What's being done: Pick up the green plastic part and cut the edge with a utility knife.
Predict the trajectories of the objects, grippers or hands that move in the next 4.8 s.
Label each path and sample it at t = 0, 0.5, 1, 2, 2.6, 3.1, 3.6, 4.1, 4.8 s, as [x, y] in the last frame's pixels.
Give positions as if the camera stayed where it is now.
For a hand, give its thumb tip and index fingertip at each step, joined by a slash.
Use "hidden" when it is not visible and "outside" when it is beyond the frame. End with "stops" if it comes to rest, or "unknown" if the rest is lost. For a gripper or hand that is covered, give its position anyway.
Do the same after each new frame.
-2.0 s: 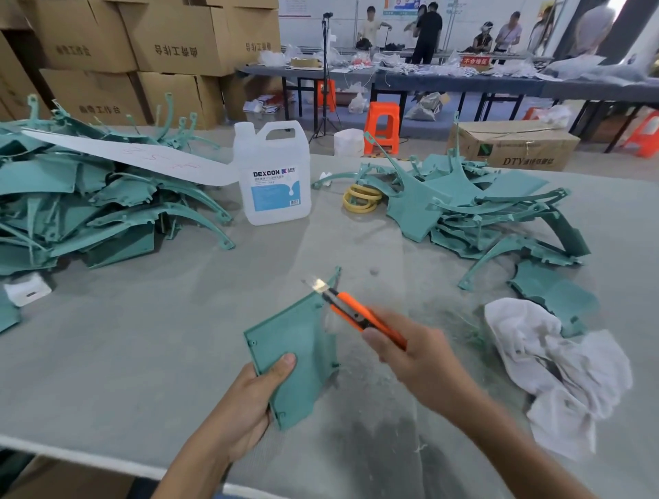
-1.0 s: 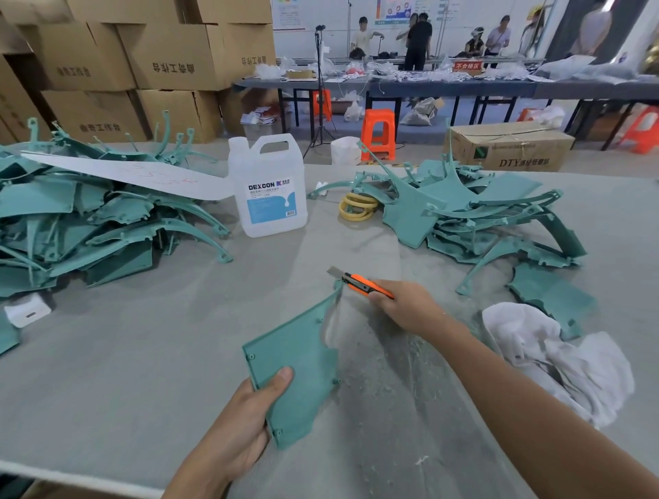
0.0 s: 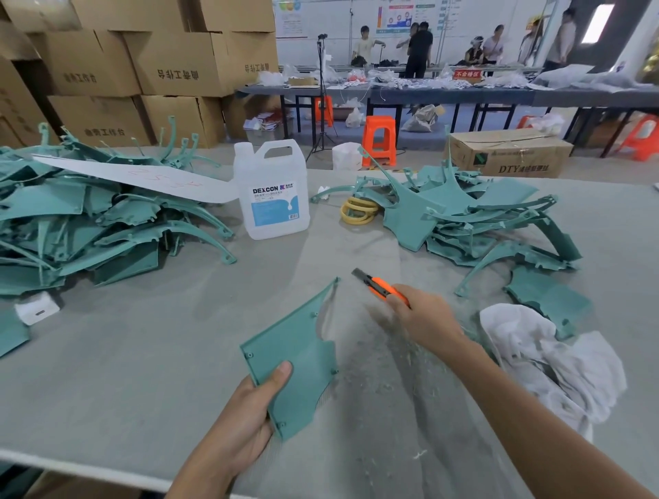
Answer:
green plastic part: [295, 363] [293, 365] [316, 349] [411, 345] [416, 339] [373, 323] [373, 336] [384, 334] [384, 334]
orange utility knife: [385, 290] [386, 289] [406, 301] [462, 360] [487, 355] [431, 340] [413, 389] [407, 390] [406, 393]
left hand: [290, 363]/[306, 355] [289, 366]/[305, 359] [288, 318]/[316, 332] [380, 378]/[366, 347] [416, 372]/[402, 339] [370, 332]/[371, 336] [371, 344]/[357, 350] [387, 342]/[389, 324] [382, 340]/[388, 327]
right hand: [390, 293]/[389, 303] [393, 295]/[390, 298] [404, 325]/[413, 329] [435, 353]/[435, 361] [464, 347]/[455, 348] [408, 343]/[393, 339] [407, 390]/[397, 386] [397, 395]/[398, 355] [403, 394]/[396, 394]

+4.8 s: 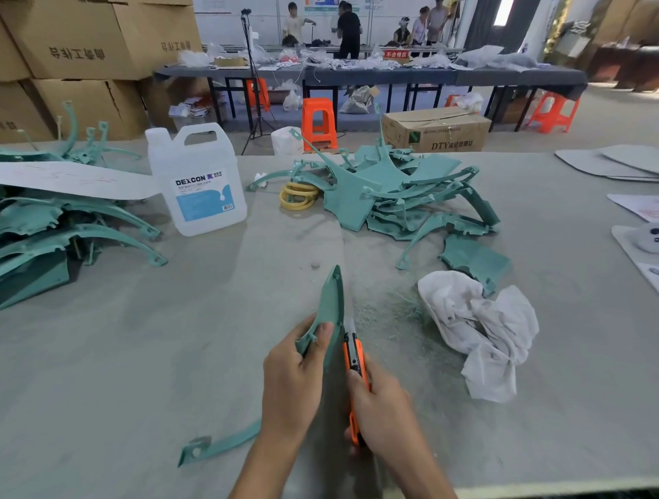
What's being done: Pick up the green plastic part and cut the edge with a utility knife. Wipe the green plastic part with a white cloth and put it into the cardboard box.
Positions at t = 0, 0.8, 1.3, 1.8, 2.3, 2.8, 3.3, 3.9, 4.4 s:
green plastic part: [327, 317] [330, 319] [326, 317] [331, 319] [330, 318] [329, 318] [329, 316] [319, 326] [294, 322]
orange utility knife: [354, 370] [351, 371] [347, 344] [377, 321] [351, 371] [364, 364] [382, 333] [402, 363] [402, 363]
white cloth: [481, 329] [481, 329] [481, 329] [481, 329] [481, 329] [481, 329] [481, 329] [486, 316] [525, 305]
left hand: [325, 323]/[332, 309] [326, 347]/[339, 324] [334, 327]/[343, 328] [330, 331]/[343, 336] [331, 328]/[343, 345] [329, 326]/[342, 341] [328, 330]/[330, 326] [324, 349]/[321, 347] [293, 341]/[296, 330]
right hand: [353, 371]/[346, 373] [344, 370]/[334, 355] [341, 341]/[332, 320] [367, 312]/[358, 290] [349, 371]/[334, 364] [361, 361]/[347, 362] [382, 331]/[382, 328] [472, 310]/[474, 297] [513, 272]/[503, 296]

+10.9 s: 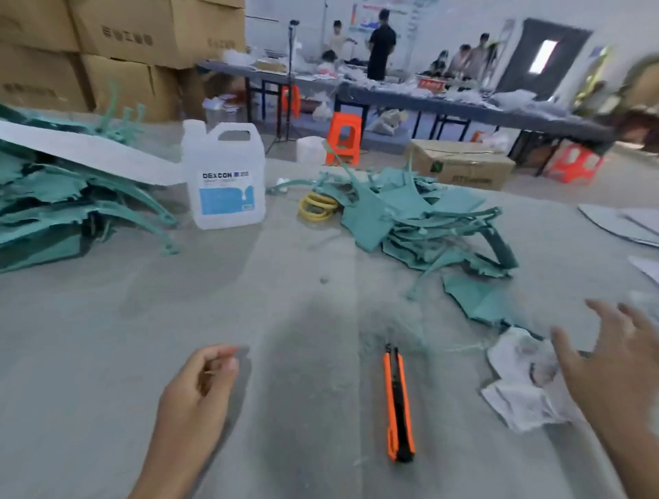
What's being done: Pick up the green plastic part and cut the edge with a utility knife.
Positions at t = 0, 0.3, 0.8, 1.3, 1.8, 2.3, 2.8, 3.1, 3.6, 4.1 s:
orange utility knife: [397, 399] [397, 399] [397, 399] [397, 399] [403, 376] [352, 369] [351, 351] [374, 314] [364, 323] [352, 321]
green plastic part: [479, 299] [479, 299] [475, 291] [218, 392] [275, 351] [280, 350] [280, 348] stops

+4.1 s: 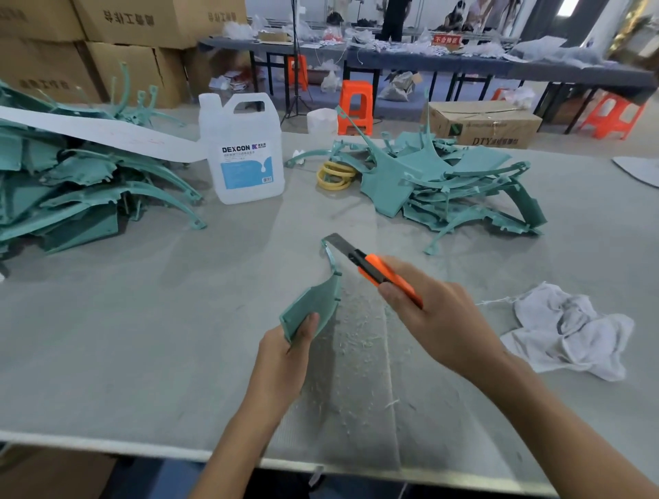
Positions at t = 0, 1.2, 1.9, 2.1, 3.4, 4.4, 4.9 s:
orange utility knife: [381, 274] [365, 300] [411, 330] [429, 329] [393, 344] [390, 327] [396, 335]
green plastic part: [313, 305] [306, 303] [285, 303] [309, 311] [310, 322] [311, 322] [312, 327]
left hand: [312, 311]/[322, 319] [306, 307]/[315, 310] [293, 327]/[290, 319] [322, 343]/[311, 320] [341, 346]/[309, 295] [341, 351]/[308, 294] [338, 360]/[315, 301]
right hand: [384, 285]/[375, 251] [369, 315]/[364, 300] [415, 343]/[405, 336] [409, 315]/[413, 317] [399, 356]/[407, 349] [391, 336]/[404, 333] [404, 343]/[406, 340]

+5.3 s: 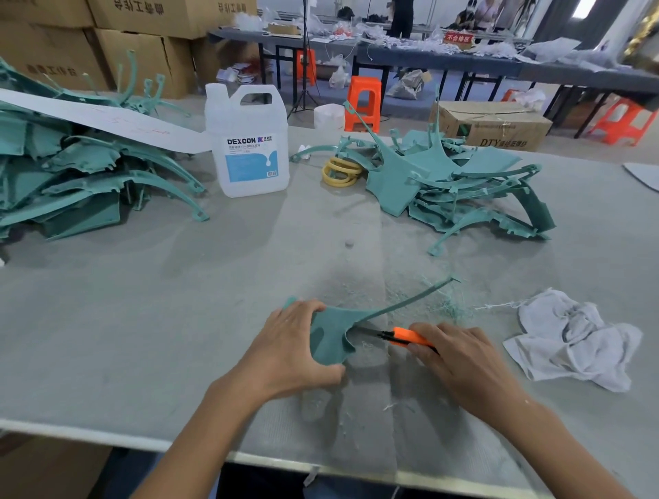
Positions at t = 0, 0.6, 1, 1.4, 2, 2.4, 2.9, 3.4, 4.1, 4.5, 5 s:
orange utility knife: [406, 336] [398, 332] [391, 333] [391, 340] [393, 332] [401, 331] [394, 337] [420, 352] [455, 308] [417, 363] [409, 355]
green plastic part: [324, 331] [324, 329] [324, 328] [323, 328] [325, 328] [339, 340] stops
left hand: [348, 371]/[328, 310] [351, 367]/[320, 298] [352, 365]/[319, 296] [359, 361]/[314, 297] [361, 358]/[316, 298] [378, 367]/[331, 319] stops
right hand: [414, 343]/[407, 334] [401, 336]/[412, 336] [396, 339]/[409, 341] [392, 348]/[412, 351] [390, 339]/[414, 346] [399, 340]/[419, 343] [390, 347]/[391, 336] [402, 328]/[396, 366] [443, 287]/[432, 315] [396, 339]/[395, 355] [394, 337]/[388, 350]

